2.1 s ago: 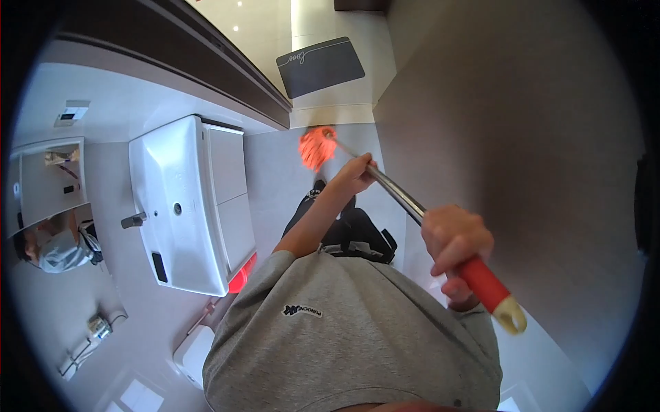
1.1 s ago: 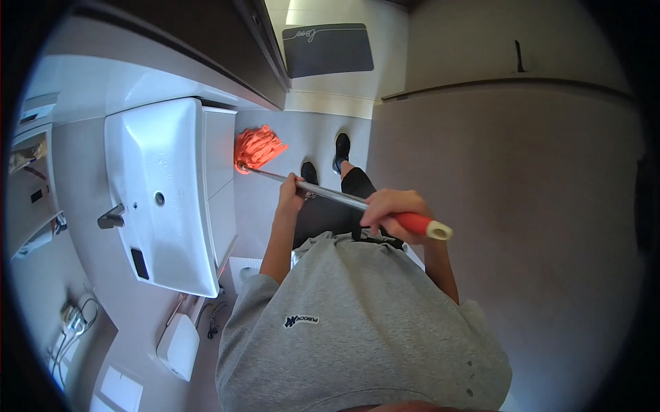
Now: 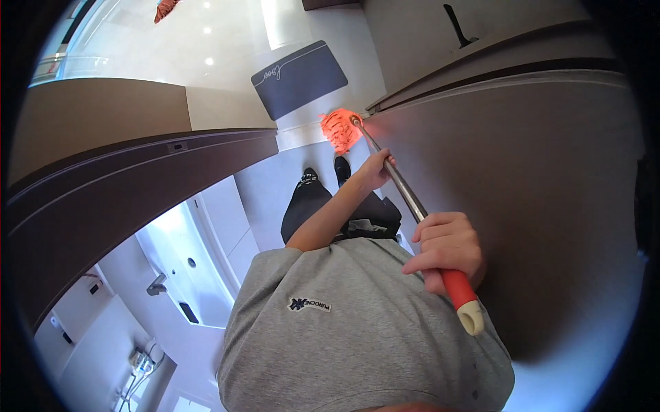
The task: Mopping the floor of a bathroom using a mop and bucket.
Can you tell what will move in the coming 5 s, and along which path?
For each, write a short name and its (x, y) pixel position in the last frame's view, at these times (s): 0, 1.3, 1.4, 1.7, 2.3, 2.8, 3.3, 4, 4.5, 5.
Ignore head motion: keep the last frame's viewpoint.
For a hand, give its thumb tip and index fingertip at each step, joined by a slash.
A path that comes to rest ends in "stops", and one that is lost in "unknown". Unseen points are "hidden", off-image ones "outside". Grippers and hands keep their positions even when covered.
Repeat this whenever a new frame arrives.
orange mop with steel pole and red grip: (392, 170) outside outside outside outside outside outside outside (233, 32) (236, 37)
left hand: (390, 150)/(389, 154) (257, 96)/(258, 95) (250, 92)/(252, 92) (220, 98)/(221, 97) (209, 34)/(212, 36) outside (172, 35)/(173, 36) (186, 2)/(189, 0) outside (268, 65)/(254, 64)
right hand: (417, 277)/(413, 267) outside outside outside outside (260, 1)/outside outside outside (188, 39)/(188, 36) outside

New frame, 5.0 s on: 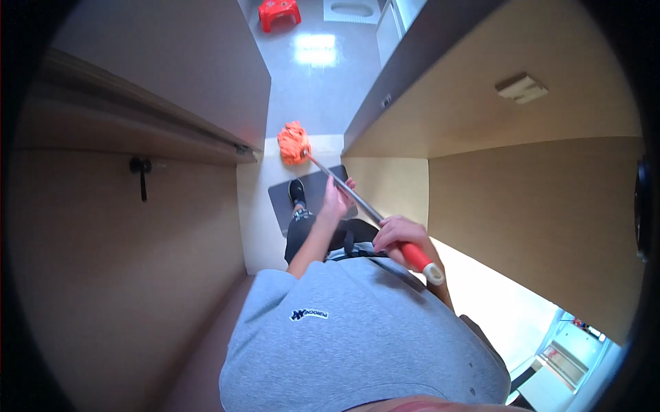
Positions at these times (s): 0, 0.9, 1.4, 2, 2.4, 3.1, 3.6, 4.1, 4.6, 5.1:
orange mop with steel pole and red grip: (346, 190) (332, 92) (326, 60) (340, 10) outside outside outside outside outside outside
left hand: (330, 176)/(344, 181) (349, 123)/(345, 121) (336, 83)/(333, 83) (351, 31)/(347, 33) (355, 0)/(353, 2) outside outside outside outside outside
right hand: (385, 246)/(383, 247) (346, 132)/(341, 118) (323, 72)/(318, 64) (349, 9)/(344, 3) outside outside outside outside outside outside

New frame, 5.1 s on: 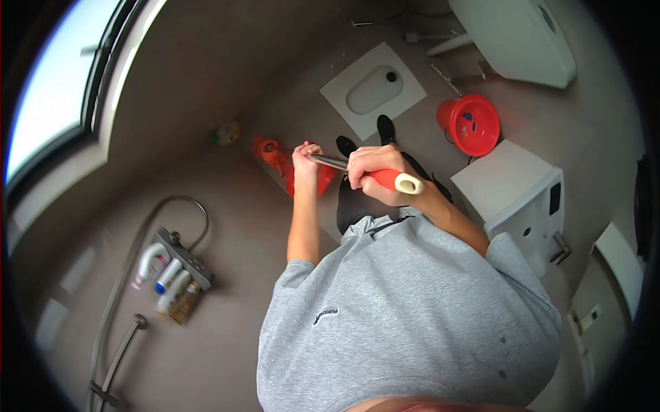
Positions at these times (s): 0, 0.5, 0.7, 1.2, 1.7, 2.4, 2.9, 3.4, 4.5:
orange mop with steel pole and red grip: (325, 161) (452, 125) (478, 129) (376, 150) (308, 208) (402, 286) (446, 328) (499, 299) (467, 222)
brown door with black handle: (342, 359) (342, 359) (342, 359) (342, 359) (342, 359) (342, 359) (342, 359) (342, 359) (398, 354)
left hand: (304, 142)/(304, 141) (418, 83)/(421, 84) (437, 86)/(438, 88) (339, 124)/(338, 128) (295, 179)/(294, 181) (377, 233)/(370, 242) (444, 275)/(441, 280) (483, 261)/(482, 263) (469, 223)/(470, 225)
right hand: (367, 181)/(364, 185) (500, 195)/(508, 196) (536, 200)/(537, 190) (448, 185)/(443, 179) (347, 253)/(338, 249) (447, 345)/(450, 332) (463, 368)/(470, 364) (510, 339)/(518, 339) (394, 323)/(392, 321)

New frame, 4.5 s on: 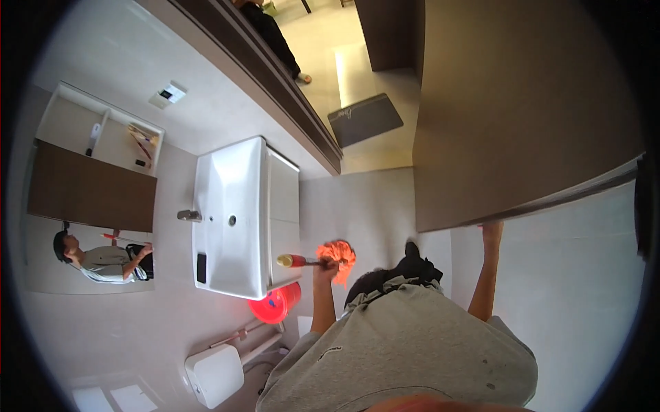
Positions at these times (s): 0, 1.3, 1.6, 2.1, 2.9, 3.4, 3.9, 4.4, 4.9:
orange mop with steel pole and red grip: (320, 262) (324, 252) (317, 269) (321, 284) (338, 278) (349, 261) (346, 240) (348, 227) (364, 201)
brown door with black handle: (521, 124) (524, 97) (522, 94) (527, 100) (506, 84) stops
left hand: (319, 253)/(318, 256) (327, 245)/(325, 248) (324, 256)/(322, 259) (325, 268)/(330, 266) (335, 272)/(343, 268) (343, 257)/(345, 254) (352, 250)/(353, 252) (358, 238)/(357, 239) (371, 201)/(370, 205)
right hand: (486, 211)/(486, 208) (491, 202)/(490, 194) (492, 202)/(490, 194) (499, 212)/(496, 203) (455, 252)/(455, 248) (368, 281)/(351, 272) (333, 190)/(328, 190) (351, 173)/(346, 174) (383, 170)/(363, 170)

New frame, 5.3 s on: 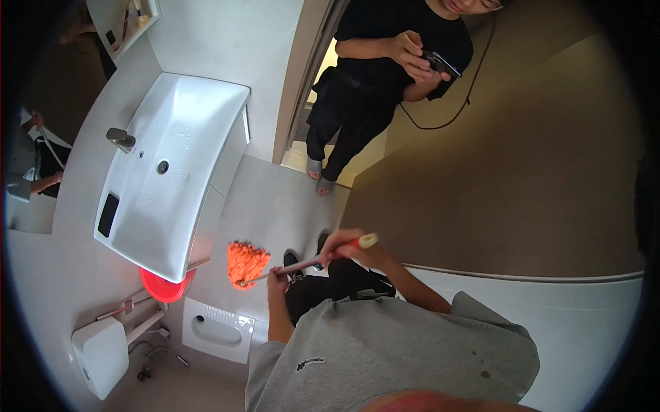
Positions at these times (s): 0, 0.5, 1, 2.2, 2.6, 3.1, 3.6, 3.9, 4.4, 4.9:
orange mop with steel pole and red grip: (294, 267) (293, 286) (365, 275) (283, 316) (307, 308) (353, 299) (297, 321) (269, 339) (322, 309) (393, 287)
left hand: (274, 266)/(273, 268) (266, 284)/(268, 286) (321, 259)/(321, 262) (265, 300)/(270, 301) (288, 286)/(294, 286) (342, 267)/(341, 269) (292, 295)/(294, 297) (260, 316)/(264, 318) (297, 293)/(299, 293) (362, 267)/(362, 265)
right hand: (341, 250)/(328, 251) (345, 275)/(335, 278) (460, 302)/(457, 309) (328, 328)/(319, 332) (373, 334)/(364, 340) (371, 383)/(362, 385) (355, 355)/(341, 356) (309, 364)/(302, 363) (404, 311)/(397, 310) (460, 331)/(461, 334)

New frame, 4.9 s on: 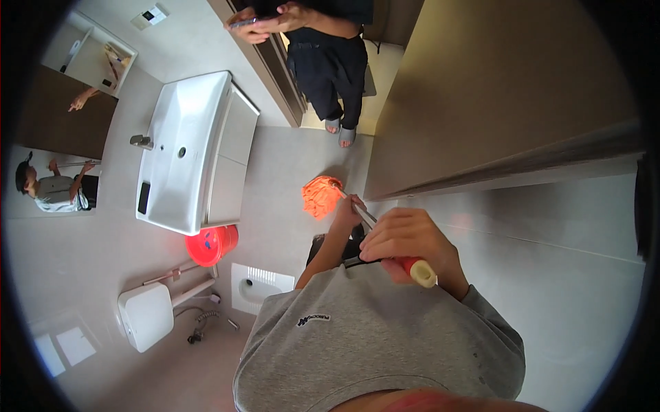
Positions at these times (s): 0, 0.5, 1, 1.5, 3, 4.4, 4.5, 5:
orange mop with steel pole and red grip: (359, 210) (325, 227) (252, 286) (269, 279) (371, 251) (256, 287) (260, 286) (361, 276)
brown door with black handle: (500, 93) (500, 93) (473, 107) (439, 92) (244, 169) stops
left hand: (359, 202)/(359, 200) (329, 220)/(329, 218) (249, 275)/(250, 273) (259, 262)/(259, 263) (366, 217)/(364, 220) (271, 265)/(273, 266) (273, 266)/(275, 266) (362, 235)/(365, 239)
right hand: (392, 257)/(375, 255) (352, 241)/(337, 230) (467, 175)/(461, 171) (412, 174)/(416, 166) (350, 350)/(344, 347) (247, 325)/(235, 324) (252, 329)/(240, 329) (340, 370)/(335, 368)

